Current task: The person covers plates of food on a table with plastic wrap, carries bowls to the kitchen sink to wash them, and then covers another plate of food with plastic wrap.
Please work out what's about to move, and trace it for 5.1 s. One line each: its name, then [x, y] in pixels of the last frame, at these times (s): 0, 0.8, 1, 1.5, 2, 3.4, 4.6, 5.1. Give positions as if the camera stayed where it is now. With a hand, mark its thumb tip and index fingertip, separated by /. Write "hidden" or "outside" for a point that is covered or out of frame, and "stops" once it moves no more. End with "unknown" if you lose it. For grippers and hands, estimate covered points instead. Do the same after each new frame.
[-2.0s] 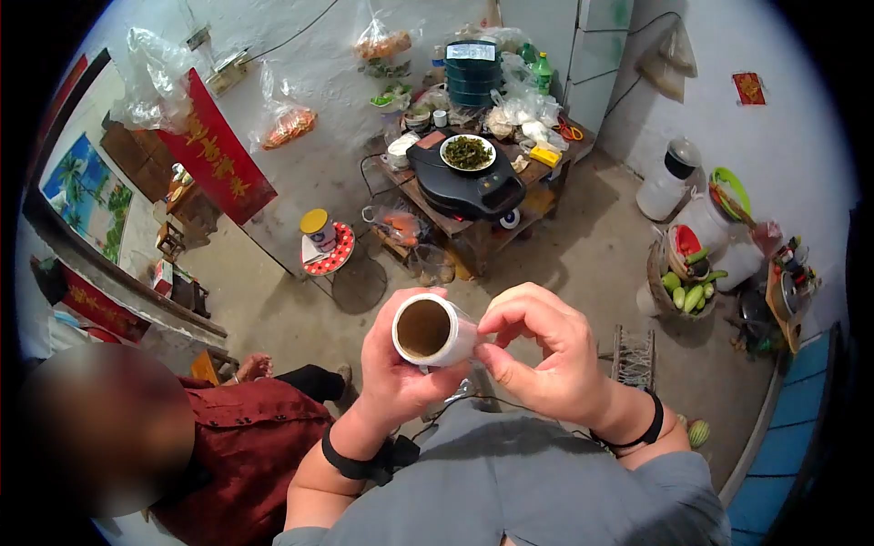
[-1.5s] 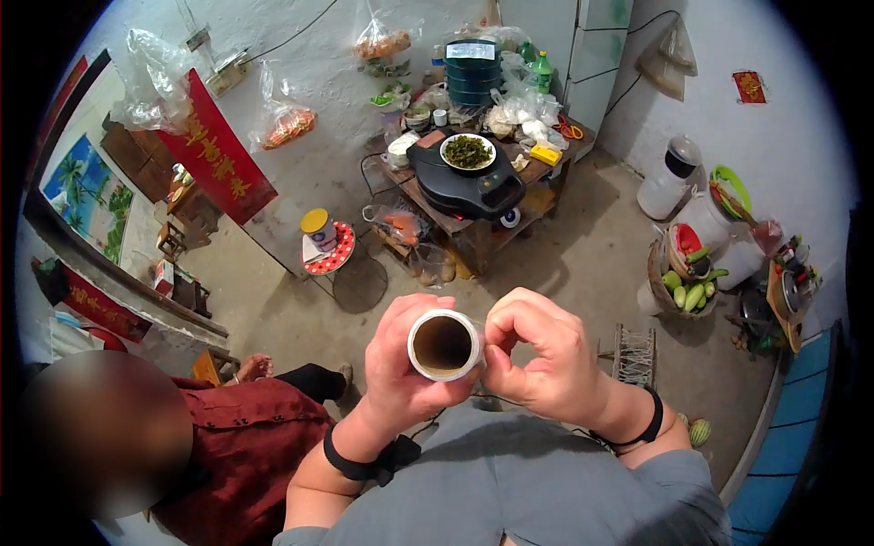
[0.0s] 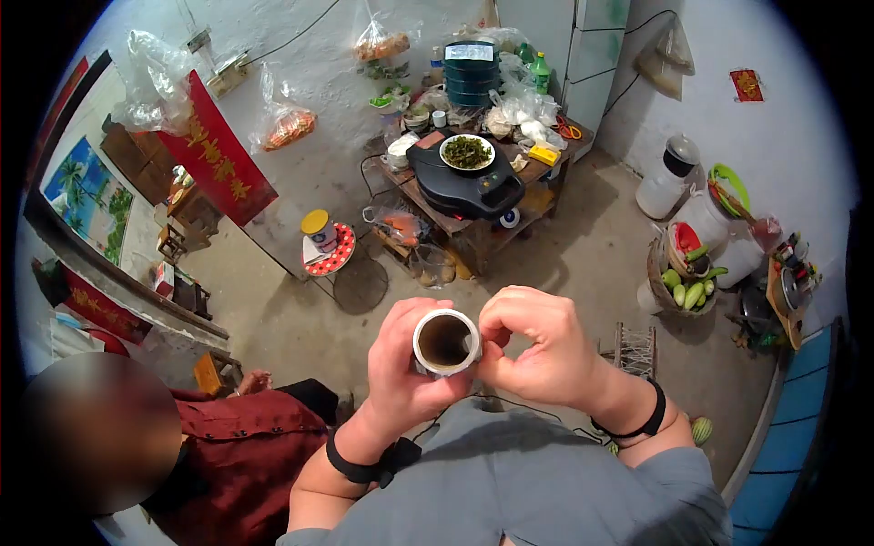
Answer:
roll of plastic wrap: [448, 345] [462, 336] [466, 329] [453, 328] [462, 355] [457, 358] [434, 351] [440, 330]
white printed paper label: hidden [463, 336] [467, 329] [456, 327] [467, 357] [460, 360] [436, 353] [440, 330]
left hand: [470, 366]/[444, 314] [460, 371]/[413, 314] [466, 369]/[418, 319] [469, 362]/[427, 319] [447, 368]/[426, 309] [410, 359]/[418, 287] [387, 285]/[397, 286] [445, 330]/[464, 315]
right hand: [485, 352]/[497, 341] [472, 359]/[474, 335] [477, 350]/[480, 335] [474, 353]/[472, 323] [482, 334]/[482, 301] [460, 322]/[465, 323] [436, 334]/[447, 330] [450, 302]/[455, 310]

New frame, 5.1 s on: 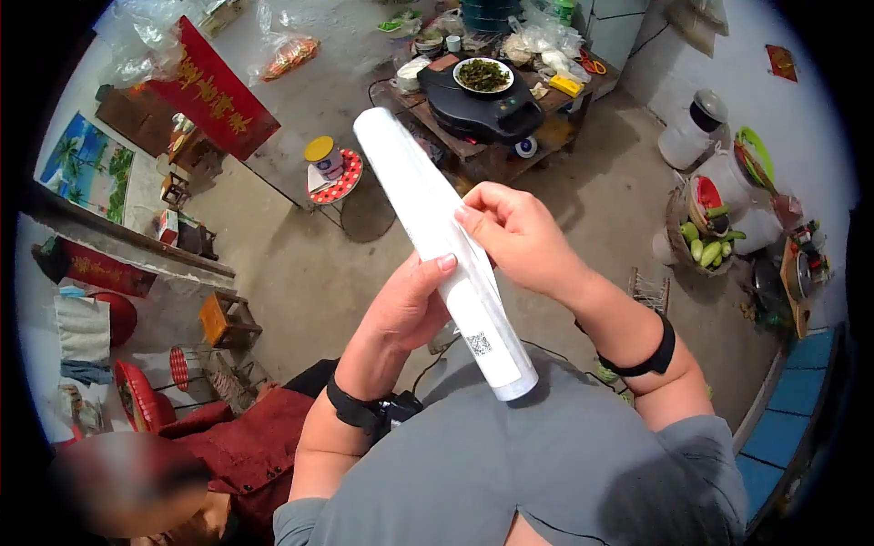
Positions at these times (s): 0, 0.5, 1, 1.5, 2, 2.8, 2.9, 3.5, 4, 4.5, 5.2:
roll of plastic wrap: [445, 251] [424, 235] [407, 226] [404, 207] [399, 201] [393, 198] [393, 198] [387, 198] [385, 199] [382, 208] [380, 211]
white printed paper label: [445, 251] [424, 235] [407, 226] [404, 207] [399, 201] [393, 198] [393, 198] [387, 198] [385, 199] [382, 208] [380, 211]
left hand: [451, 250]/[475, 235] [417, 216]/[441, 198] [406, 209]/[429, 194] [443, 225]/[422, 190] [440, 226]/[418, 183] [432, 225]/[411, 185] [430, 228]/[410, 186] [428, 229]/[405, 187] [424, 230]/[403, 186] [419, 237]/[400, 193] [416, 239]/[392, 181]
right hand: [459, 218]/[465, 228] [494, 296]/[482, 293] [474, 328]/[455, 295] [459, 331]/[440, 323] [452, 325]/[424, 307] [459, 319]/[426, 298] [460, 319]/[429, 303] [455, 321]/[425, 298] [450, 323]/[426, 301] [448, 328]/[426, 307] [457, 337]/[425, 312]

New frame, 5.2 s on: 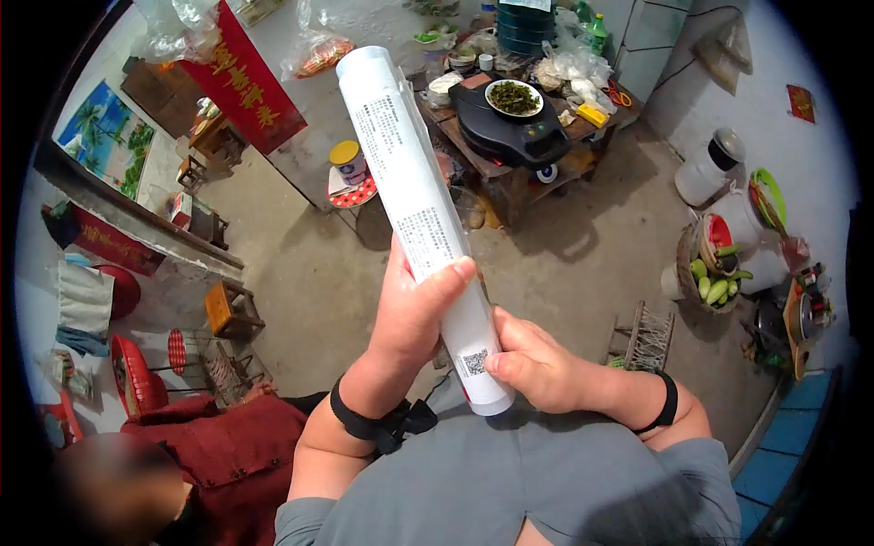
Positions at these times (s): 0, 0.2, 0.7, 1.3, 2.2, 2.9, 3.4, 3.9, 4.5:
roll of plastic wrap: [430, 232] [429, 238] [436, 257] [567, 284] [534, 299] [522, 298] [516, 294] [516, 293] [512, 284]
white printed paper label: [430, 232] [429, 238] [436, 257] [570, 289] [534, 299] [522, 298] [516, 294] [516, 293] [512, 284]
left hand: [468, 266]/[440, 203] [463, 265]/[443, 209] [373, 272]/[422, 212] [541, 265]/[513, 179] [479, 280]/[479, 218] [485, 273]/[491, 227] [486, 285]/[489, 225] [479, 272]/[493, 225] [462, 276]/[494, 221]
right hand: [493, 361]/[459, 333] [484, 361]/[455, 332] [544, 379]/[570, 241] [573, 191]/[516, 181] [566, 311]/[502, 272] [526, 338]/[517, 268] [524, 334]/[514, 265] [522, 334]/[516, 262] [520, 326]/[512, 252]

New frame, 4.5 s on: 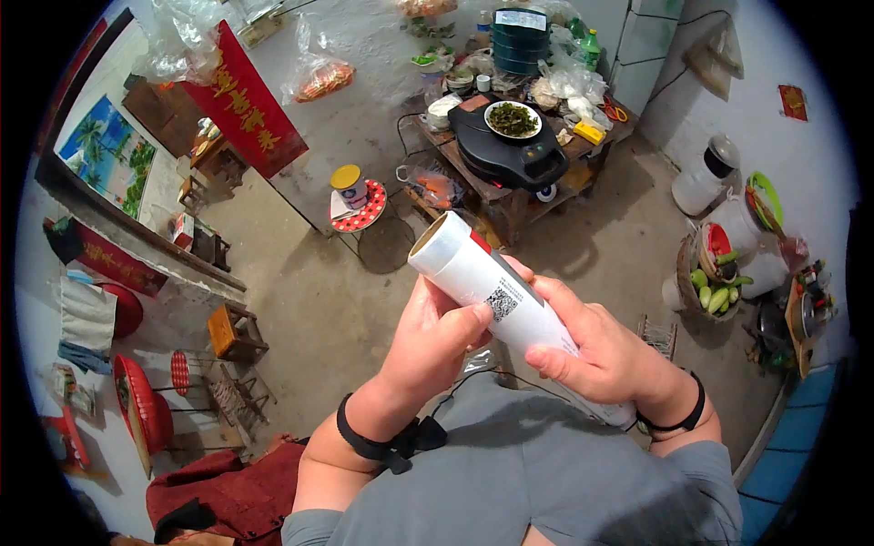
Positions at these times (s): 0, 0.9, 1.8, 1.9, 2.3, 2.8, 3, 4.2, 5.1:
roll of plastic wrap: [524, 318] [517, 309] [513, 307] [511, 307] [507, 308] [507, 305] [510, 300] [507, 295] [511, 274]
white printed paper label: [524, 318] [517, 309] [513, 307] [511, 307] [507, 308] [507, 305] [510, 300] [507, 295] [511, 274]
left hand: [478, 314]/[506, 259] [476, 309]/[494, 247] [476, 312]/[490, 245] [481, 310]/[480, 234] [484, 305]/[475, 242] [474, 304]/[485, 244] [479, 292]/[483, 237] [476, 296]/[482, 238] [475, 291]/[453, 248]
right hand: [533, 357]/[522, 286] [529, 352]/[518, 275] [524, 351]/[513, 274] [522, 349]/[511, 272] [517, 348]/[505, 270] [519, 344]/[510, 264] [519, 339]/[513, 257] [515, 334]/[512, 256] [514, 313]/[522, 237]

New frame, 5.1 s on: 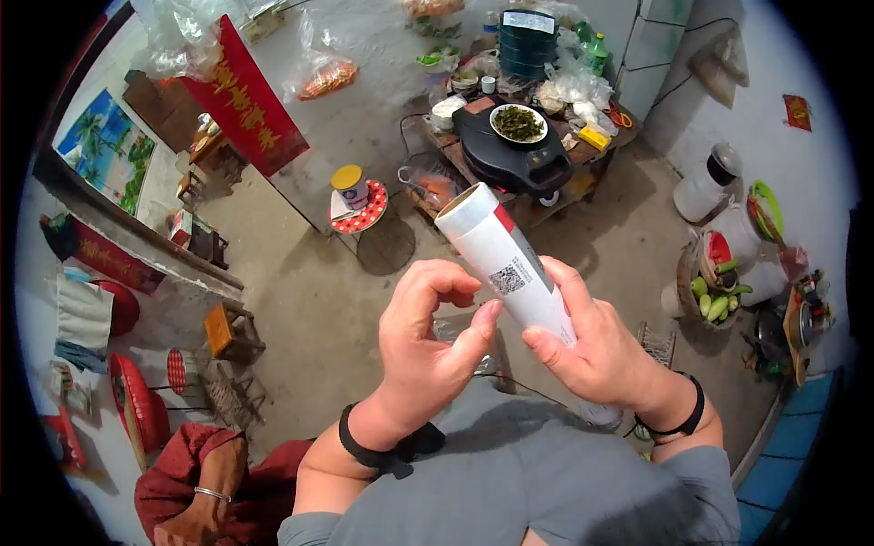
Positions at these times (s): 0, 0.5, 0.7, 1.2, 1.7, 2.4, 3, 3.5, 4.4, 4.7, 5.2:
roll of plastic wrap: [530, 300] [531, 301] [526, 305] [524, 304] [524, 293] [527, 283] [528, 276] [518, 280] [510, 286] [507, 290] [505, 291]
white printed paper label: [530, 300] [531, 301] [526, 305] [524, 305] [524, 296] [527, 287] [529, 279] [519, 282] [512, 288] [509, 292] [503, 292]
left hand: [491, 317]/[472, 273] [490, 301]/[484, 291] [504, 309]/[462, 267] [493, 303]/[450, 280] [495, 285]/[454, 263] [493, 271]/[461, 250] [489, 277]/[479, 258] [481, 284]/[469, 273] [475, 283]/[465, 274] [468, 280]/[457, 277] [462, 268]/[456, 277]
right hand: [532, 341]/[541, 261] [533, 345]/[551, 259] [531, 351]/[542, 264] [524, 346]/[530, 266] [527, 334]/[530, 259] [530, 323]/[534, 249] [527, 315]/[539, 238] [516, 324]/[537, 243] [508, 329]/[526, 250] [504, 331]/[523, 252] [495, 327]/[512, 248]

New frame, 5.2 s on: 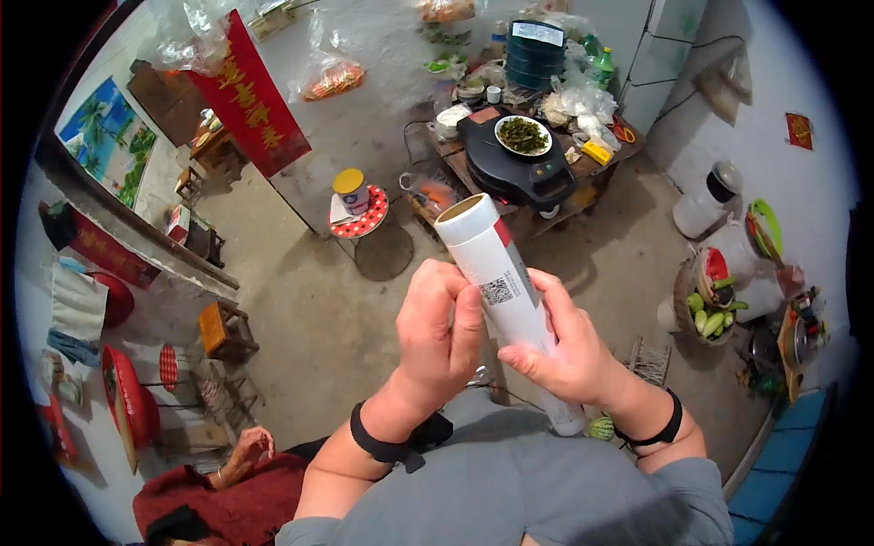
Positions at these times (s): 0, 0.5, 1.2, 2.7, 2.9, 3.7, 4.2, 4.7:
roll of plastic wrap: [516, 311] [512, 302] [510, 298] [530, 408] [562, 414] [623, 430] [698, 416] [688, 439]
white printed paper label: [513, 311] [491, 300] [381, 376] [293, 480] stops
left hand: [477, 289]/[471, 298] [441, 282]/[457, 294] [275, 291]/[290, 299] [419, 432]/[395, 385] [537, 427]/[521, 365] [597, 445]/[591, 382] [576, 452]/[583, 428] [687, 463]/[678, 415]
right hand: [505, 347]/[525, 269] [542, 289]/[492, 285] [511, 328]/[492, 289] [571, 396]/[516, 380] [605, 403]/[551, 395] [667, 442]/[639, 406] [740, 418]/[743, 363] [731, 417]/[723, 376]

